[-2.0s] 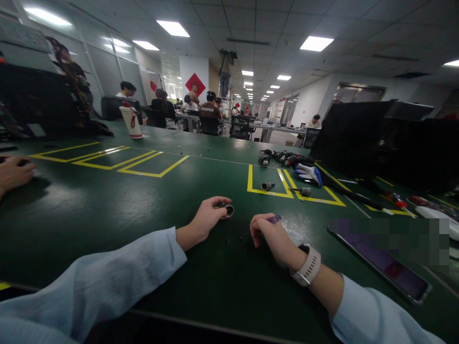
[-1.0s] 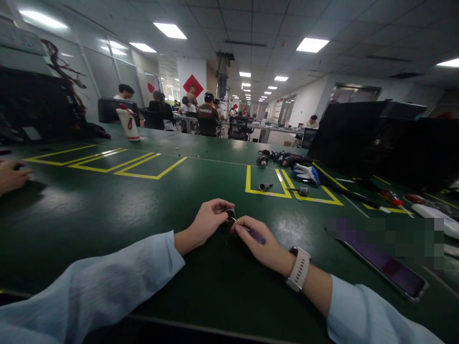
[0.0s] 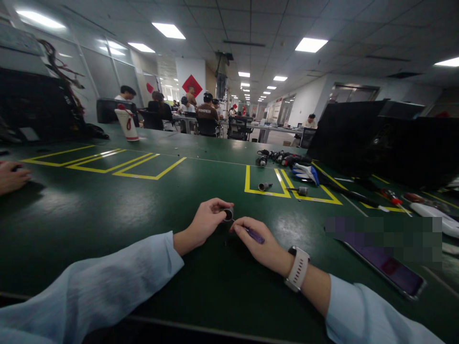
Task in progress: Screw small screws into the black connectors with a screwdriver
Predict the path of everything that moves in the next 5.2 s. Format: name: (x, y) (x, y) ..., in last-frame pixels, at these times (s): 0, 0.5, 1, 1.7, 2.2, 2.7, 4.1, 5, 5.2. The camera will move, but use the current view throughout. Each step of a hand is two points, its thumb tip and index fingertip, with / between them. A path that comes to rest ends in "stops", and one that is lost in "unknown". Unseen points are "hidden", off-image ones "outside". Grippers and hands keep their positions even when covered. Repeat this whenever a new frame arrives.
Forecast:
purple-handled screwdriver: (252, 232) (252, 233) (251, 234) (261, 231) (263, 227) (263, 226) (266, 231) (261, 235) (261, 236)
right hand: (236, 228)/(229, 234) (237, 229)/(228, 232) (236, 228)/(229, 233) (240, 224)/(242, 249) (241, 222)/(244, 245) (242, 221)/(247, 243) (246, 219)/(249, 241) (244, 221)/(242, 237) (244, 223)/(242, 239)

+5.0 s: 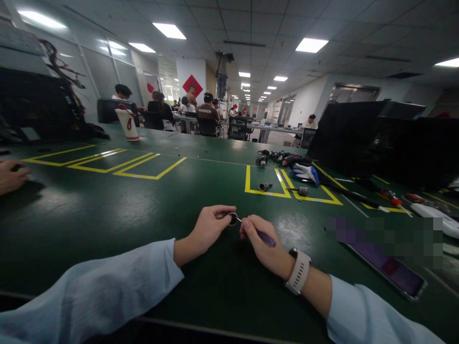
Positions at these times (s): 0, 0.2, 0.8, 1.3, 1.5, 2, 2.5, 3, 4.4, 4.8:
purple-handled screwdriver: (261, 235) (261, 236) (259, 237) (259, 237) (264, 230) (265, 227) (245, 223) stops
black connector with metal ring: (232, 219) (232, 219) (233, 218) (234, 218) (232, 214) (224, 211) (220, 213) (222, 215) (222, 214) (225, 218)
left hand: (235, 217)/(238, 208) (235, 217)/(239, 209) (234, 216)/(239, 209) (234, 217)/(240, 209) (232, 226)/(238, 206) (230, 222)/(227, 209) (229, 218)/(225, 217) (230, 220)/(226, 220) stops
right hand: (244, 221)/(242, 237) (245, 223)/(243, 239) (243, 224)/(241, 240) (243, 224)/(240, 238) (247, 219)/(244, 233) (246, 218)/(246, 226) (248, 220)/(235, 227) (245, 221)/(238, 226) stops

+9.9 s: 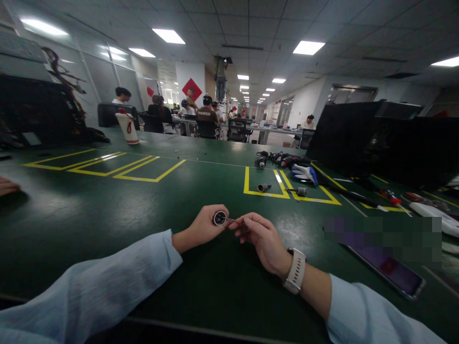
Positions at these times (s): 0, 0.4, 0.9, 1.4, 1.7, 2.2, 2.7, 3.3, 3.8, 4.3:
purple-handled screwdriver: (240, 223) (241, 226) (242, 226) (244, 225) (246, 224) (269, 204) (262, 187) (269, 188) (270, 205) (248, 227)
black connector with metal ring: (219, 218) (222, 220) (223, 221) (221, 218) (221, 217) (223, 209) (246, 193) (253, 186) stops
black connector with metal ring: (264, 187) (264, 187) (264, 187) (264, 187) (264, 187) (264, 187) (265, 185) (270, 186) (258, 202) (238, 231)
left hand: (229, 223)/(226, 223) (232, 226)/(228, 225) (231, 225)/(229, 225) (232, 223)/(228, 222) (233, 224)/(229, 222) (234, 213)/(229, 209) (252, 200)/(251, 194) (257, 195)/(255, 182) (256, 222)/(258, 204) (236, 245)/(242, 233)
right hand: (245, 219)/(238, 224) (243, 225)/(235, 232) (247, 219)/(240, 227) (250, 217)/(243, 224) (252, 215)/(246, 226) (269, 197)/(267, 204) (257, 189)/(263, 183) (265, 190)/(267, 185) (261, 206)/(264, 198) (241, 240)/(239, 226)

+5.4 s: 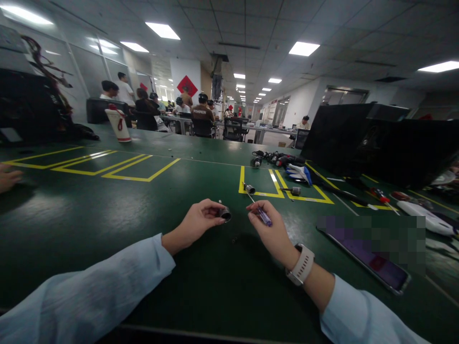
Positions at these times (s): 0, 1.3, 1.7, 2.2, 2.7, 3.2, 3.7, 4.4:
purple-handled screwdriver: (261, 213) (263, 218) (266, 214) (257, 230) (255, 233) (261, 221) (263, 219) (253, 244)
black connector with metal ring: (224, 213) (227, 216) (226, 216) (227, 218) (225, 220) (224, 219) (227, 221) (227, 223)
right hand: (251, 215)/(249, 210) (247, 213)/(251, 231) (261, 204)/(260, 219) (242, 225)/(243, 239) (239, 228)/(241, 242) (243, 216)/(248, 235) (248, 213)/(254, 231) (237, 238)/(239, 249)

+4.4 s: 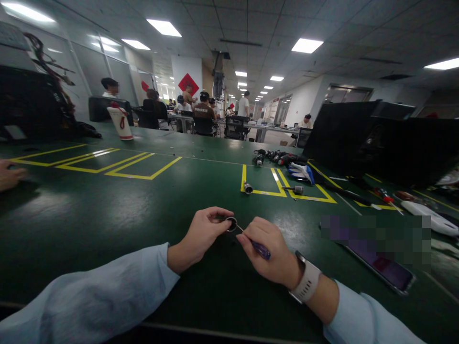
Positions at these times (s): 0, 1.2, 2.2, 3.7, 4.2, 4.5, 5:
purple-handled screwdriver: (256, 246) (265, 219) (262, 222) (259, 246) (254, 256) (252, 248) (248, 245)
black connector with metal ring: (230, 224) (229, 229) (230, 231) (235, 226) (232, 225) (231, 222) (228, 214)
left hand: (236, 223)/(235, 215) (235, 227)/(236, 220) (236, 230)/(237, 221) (237, 227)/(233, 219) (232, 227)/(231, 222) (231, 221)/(231, 218) (229, 215)/(227, 211)
right hand: (240, 239)/(242, 250) (249, 214)/(253, 231) (246, 217)/(250, 236) (242, 238)/(243, 250) (238, 248)/(240, 259) (237, 242)/(238, 250) (233, 240)/(232, 245)

